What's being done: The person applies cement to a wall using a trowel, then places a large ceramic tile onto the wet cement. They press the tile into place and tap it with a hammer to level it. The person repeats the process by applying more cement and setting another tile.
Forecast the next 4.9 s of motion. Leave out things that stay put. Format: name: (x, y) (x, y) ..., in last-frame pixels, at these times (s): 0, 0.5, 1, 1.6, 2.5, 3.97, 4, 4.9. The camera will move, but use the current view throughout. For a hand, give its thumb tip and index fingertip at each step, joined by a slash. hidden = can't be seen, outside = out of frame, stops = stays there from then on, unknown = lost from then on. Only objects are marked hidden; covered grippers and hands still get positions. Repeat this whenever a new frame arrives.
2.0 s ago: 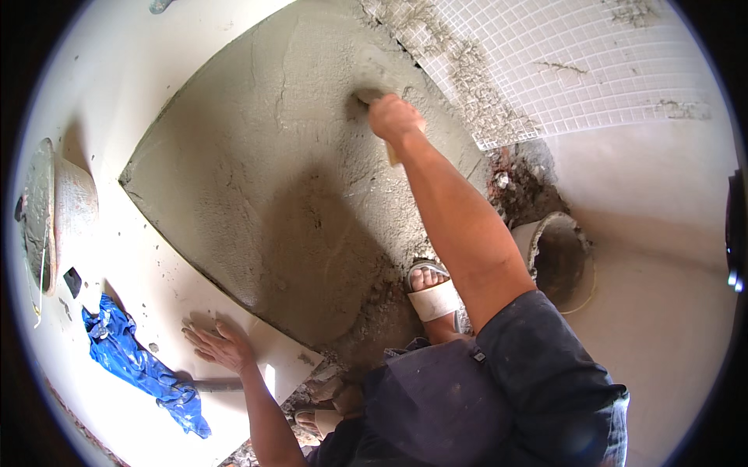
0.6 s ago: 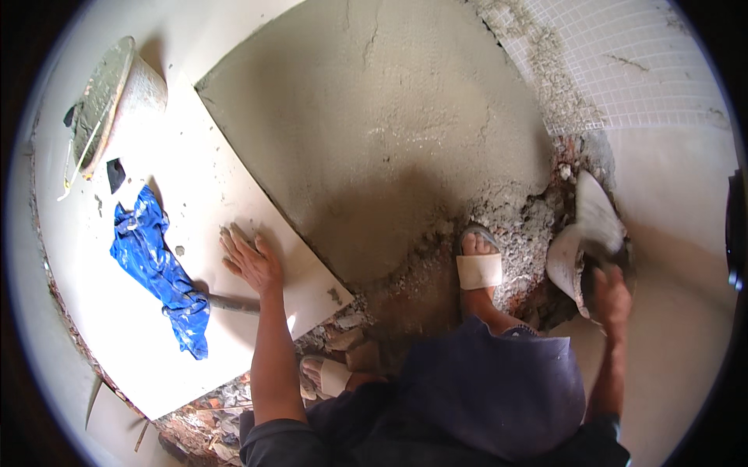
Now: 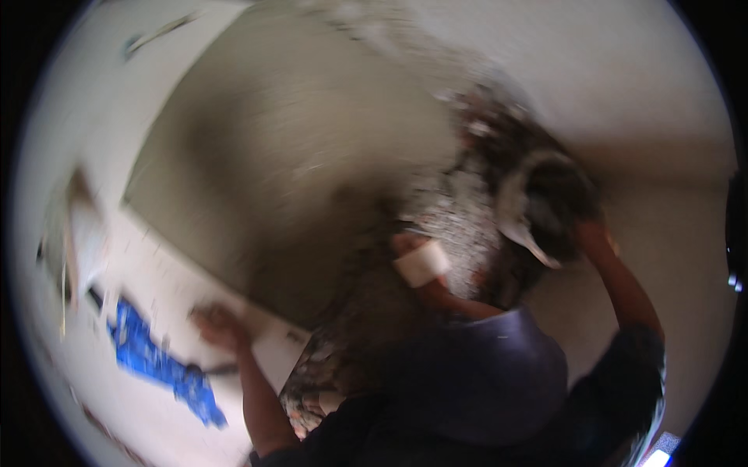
pointed trowel with wooden handle: (561, 216) (533, 228) (536, 223) (369, 130) (228, 149) (214, 165) (204, 172) (165, 150)
left hand: (214, 309)/(194, 310) (205, 309)/(185, 307) (206, 310)/(185, 308) (201, 300)/(183, 307) stops
right hand: (577, 231)/(577, 226) (542, 241)/(548, 247) (549, 238)/(554, 251) (412, 151)/(425, 146) (250, 139)/(266, 133) (229, 161)/(252, 164) (218, 170)/(241, 170) (177, 153)/(181, 137)

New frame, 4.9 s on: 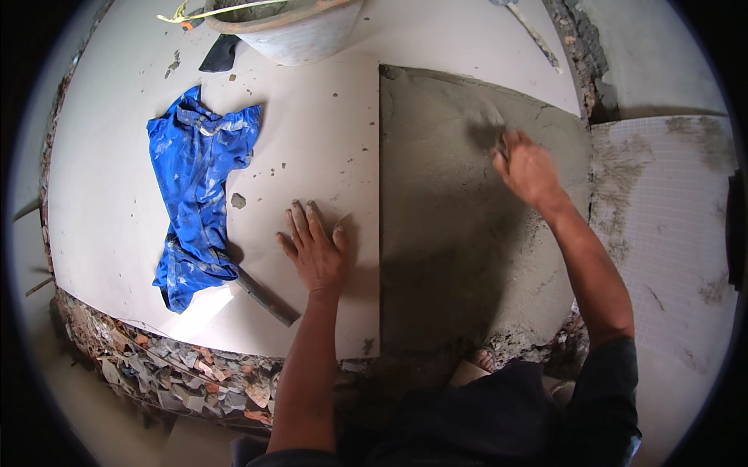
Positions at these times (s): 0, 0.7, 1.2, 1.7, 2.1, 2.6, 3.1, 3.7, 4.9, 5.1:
pointed trowel with wooden handle: (489, 131) (591, 175) (566, 269) (529, 345) (469, 136) (432, 182) (483, 358) (559, 358) (514, 250) (499, 158)
blue cloth rag: (196, 189) (196, 189) (192, 181) (123, 177) (208, 177) (209, 181) (211, 175) (197, 162) (214, 174) (214, 174)
right hand: (497, 153)/(508, 147) (592, 214)/(594, 207) (525, 367)/(530, 369) (511, 387)/(525, 381) (479, 160)/(485, 144) (469, 227)/(469, 203) (496, 397)/(500, 382) (548, 396)/(545, 397) (536, 298)/(534, 302) (520, 212)/(526, 210)

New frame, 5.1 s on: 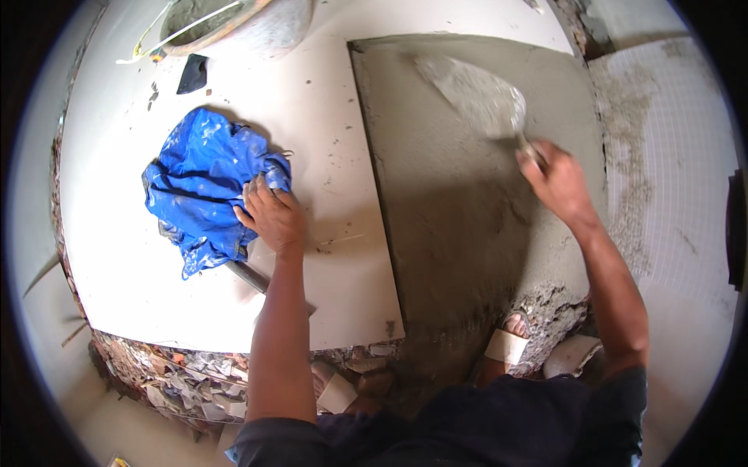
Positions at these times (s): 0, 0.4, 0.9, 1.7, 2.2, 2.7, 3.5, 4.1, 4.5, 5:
pointed trowel with wooden handle: (491, 107) (430, 83) (401, 74) (419, 87) (395, 75) (466, 52) (612, 96) (607, 246) (606, 253) (610, 258)
blue cloth rag: (210, 187) (210, 187) (210, 187) (210, 187) (210, 187) (210, 187) (210, 187) (210, 187) (213, 186) (109, 265)
left hand: (275, 189)/(259, 174) (284, 196)/(266, 177) (287, 194)/(269, 175) (281, 190)/(264, 175) (286, 190)/(270, 173) (286, 194)/(270, 175) (260, 207)/(244, 186) (214, 228)/(202, 216) (235, 254)/(213, 241) unknown
right hand: (525, 161)/(532, 158) (452, 103)/(457, 116) (430, 87)/(447, 92) (450, 114)/(464, 115) (410, 76)/(428, 80) (484, 86)/(494, 75) (622, 123)/(626, 115) (612, 282)/(617, 272) (606, 292)/(609, 282) (600, 298)/(606, 286)

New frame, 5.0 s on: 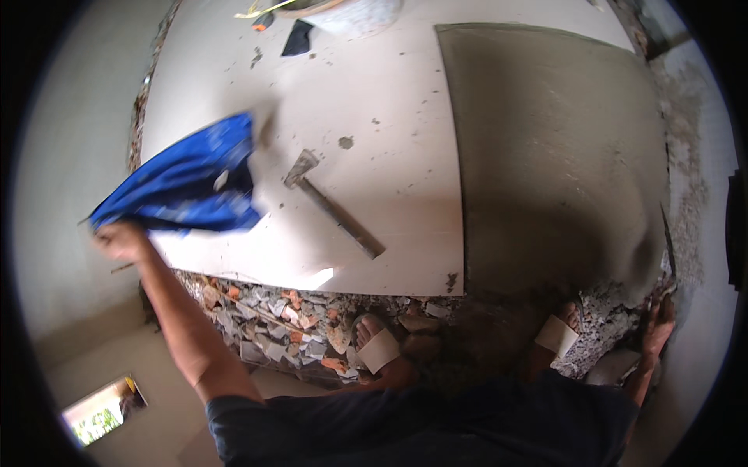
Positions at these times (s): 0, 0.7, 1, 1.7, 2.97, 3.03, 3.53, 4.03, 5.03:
pointed trowel with wooden handle: (669, 264) (647, 343) (644, 348) (661, 323) hidden hidden hidden hidden hidden
blue cloth rag: (193, 184) (336, 88) (352, 63) (358, 94) (386, 265) (385, 256) (436, 219) (482, 69) outside
left hand: (101, 223)/(101, 224) (404, 44)/(395, 48) (420, 25)/(407, 25) (422, 60)/(406, 69) (338, 269)/(350, 263) (348, 273)/(356, 265) (380, 151)/(380, 145) (438, 84)/(403, 80) (450, 89)/(408, 80)
right hand: (655, 305)/(662, 295) (634, 382)/(644, 372) (626, 397)/(636, 390) (648, 352)/(656, 346) (586, 353)/(588, 348) (595, 340)/(596, 335) (481, 190)/(479, 173) unknown

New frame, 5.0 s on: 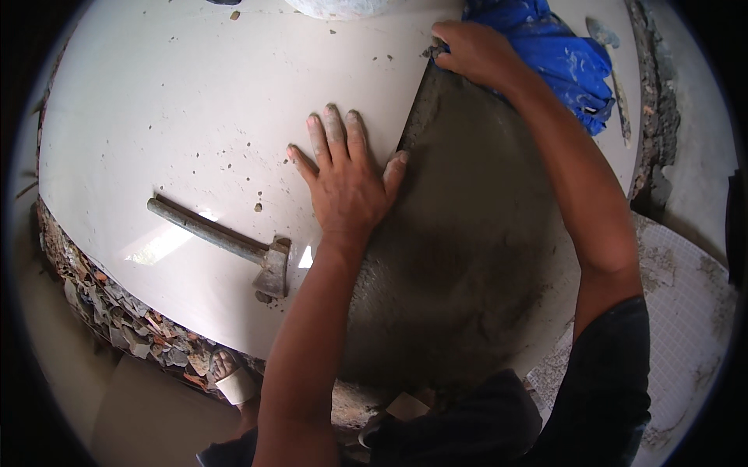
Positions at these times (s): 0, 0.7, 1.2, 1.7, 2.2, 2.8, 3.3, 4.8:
pointed trowel with wooden handle: hidden hidden hidden hidden hidden hidden (451, 414) (411, 212)
blue cloth rag: (555, 61) (581, 85) (617, 159) (656, 132) hidden (90, 207) stops
wide orange-rimmed bucket full of cement: (339, 7) (339, 7) (339, 7) (339, 7) (339, 7) (339, 7) outside (302, 175)
left hand: (397, 155)/(347, 113) (385, 156)/(339, 109) (370, 154)/(329, 109) (373, 154)/(329, 108) (415, 162)/(355, 108) (163, 254)/(168, 219) outside (116, 235)/(135, 211)
right hand: (439, 53)/(445, 43) (571, 145)/(575, 135) (628, 202)/(634, 197) (689, 119)/(693, 122) unknown

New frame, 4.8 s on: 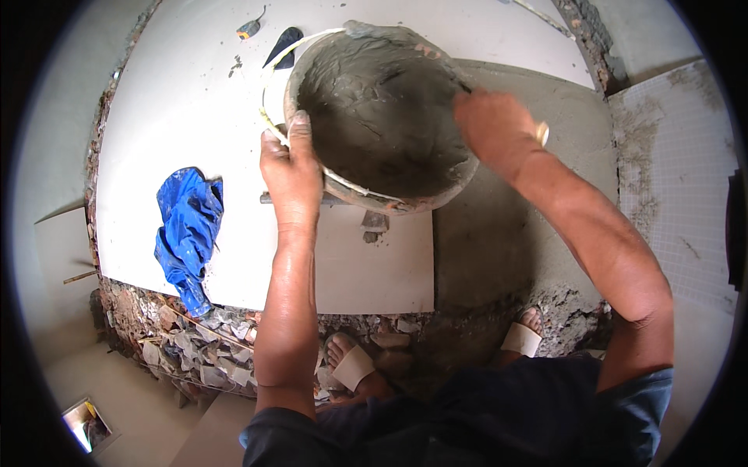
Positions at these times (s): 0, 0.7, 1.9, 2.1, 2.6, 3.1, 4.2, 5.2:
pointed trowel with wooden handle: (438, 111) (421, 155) (509, 210) (530, 172) (509, 217) (580, 142) (488, 232) (579, 224)
wide orange-rimmed bucket full of cement: (380, 117) (395, 121) (363, 116) stops
left hand: (298, 120)/(298, 127) (323, 119)/(322, 136) (334, 244)/(306, 245) (342, 241)/(311, 240) (342, 242)/(311, 241) (341, 244)/(310, 241) (329, 231)/(297, 236) (323, 235)/(294, 232)
right hand: (478, 121)/(473, 110) (455, 179)/(463, 179) (538, 228)/(549, 224) (556, 194)/(563, 195) (544, 241)/(553, 237) (588, 159)/(595, 163) (510, 267)/(518, 267) (582, 245)/(569, 258)

